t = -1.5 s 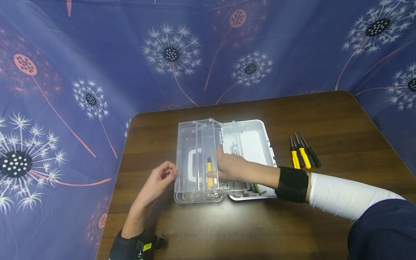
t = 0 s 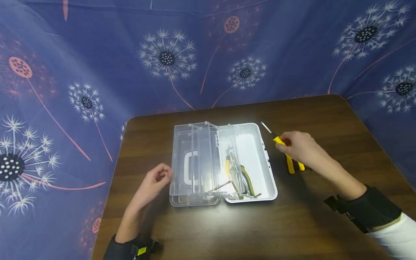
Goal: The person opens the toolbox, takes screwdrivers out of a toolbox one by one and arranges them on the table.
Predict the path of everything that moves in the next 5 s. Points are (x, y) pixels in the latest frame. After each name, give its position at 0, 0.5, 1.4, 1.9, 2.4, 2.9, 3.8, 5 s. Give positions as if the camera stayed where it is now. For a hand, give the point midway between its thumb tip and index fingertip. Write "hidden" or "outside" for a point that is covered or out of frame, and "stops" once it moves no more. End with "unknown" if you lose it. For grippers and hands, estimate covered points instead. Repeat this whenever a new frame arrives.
yellow-handled screwdriver: (278, 141) (313, 149) (309, 151) stops
black-handled screwdriver: hidden hidden hidden hidden hidden hidden (252, 164) (318, 149)
right hand: (283, 145) (321, 150) (319, 148) (291, 140) (251, 179) (247, 187) (253, 174) (328, 148)

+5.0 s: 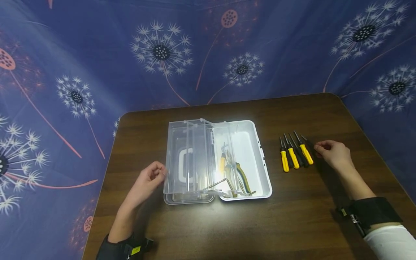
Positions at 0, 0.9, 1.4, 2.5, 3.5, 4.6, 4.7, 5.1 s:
yellow-handled screwdriver: (223, 160) (223, 160) (223, 160) (223, 160) (229, 164) (287, 139) (294, 137) (313, 141)
right hand: (322, 147) (317, 149) (275, 142) (235, 164) (238, 162) (286, 137) (295, 133) (317, 137)

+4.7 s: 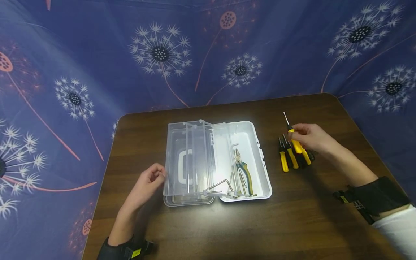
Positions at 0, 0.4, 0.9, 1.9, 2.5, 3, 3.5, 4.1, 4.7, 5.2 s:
yellow-handled screwdriver: (293, 136) (312, 141) (311, 145) stops
left hand: (167, 178) (167, 177) (168, 178) (163, 171) (169, 181) (170, 180) (169, 180) (168, 170) (167, 164) (179, 170)
right hand: (294, 133) (316, 137) (318, 143) (316, 142) (320, 143) (321, 136) (272, 154) (269, 158) (265, 160) (261, 163)

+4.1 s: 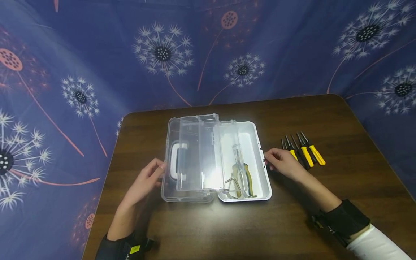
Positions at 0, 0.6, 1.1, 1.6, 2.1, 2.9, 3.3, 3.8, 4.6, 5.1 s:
left hand: (168, 169) (167, 162) (178, 168) (182, 164) (202, 165) (217, 168) (223, 169) (231, 179) (206, 165) (205, 165)
right hand: (270, 159) (266, 161) (262, 164) (256, 165) (249, 168) (254, 165) (252, 159) (248, 156) (248, 159) (246, 162)

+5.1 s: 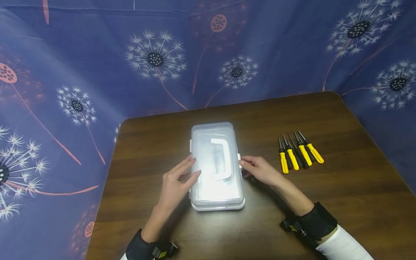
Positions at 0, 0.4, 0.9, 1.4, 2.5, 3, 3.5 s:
white plastic toolbox with clear lid: (216, 166) (217, 166) (213, 168) (213, 169) (217, 160) (214, 142) (212, 128)
left hand: (200, 168) (199, 189) (189, 193) (172, 181) (183, 169) (184, 150) (185, 134)
right hand: (243, 163) (241, 133) (241, 133) (261, 156) (263, 178) (257, 158) (253, 141)

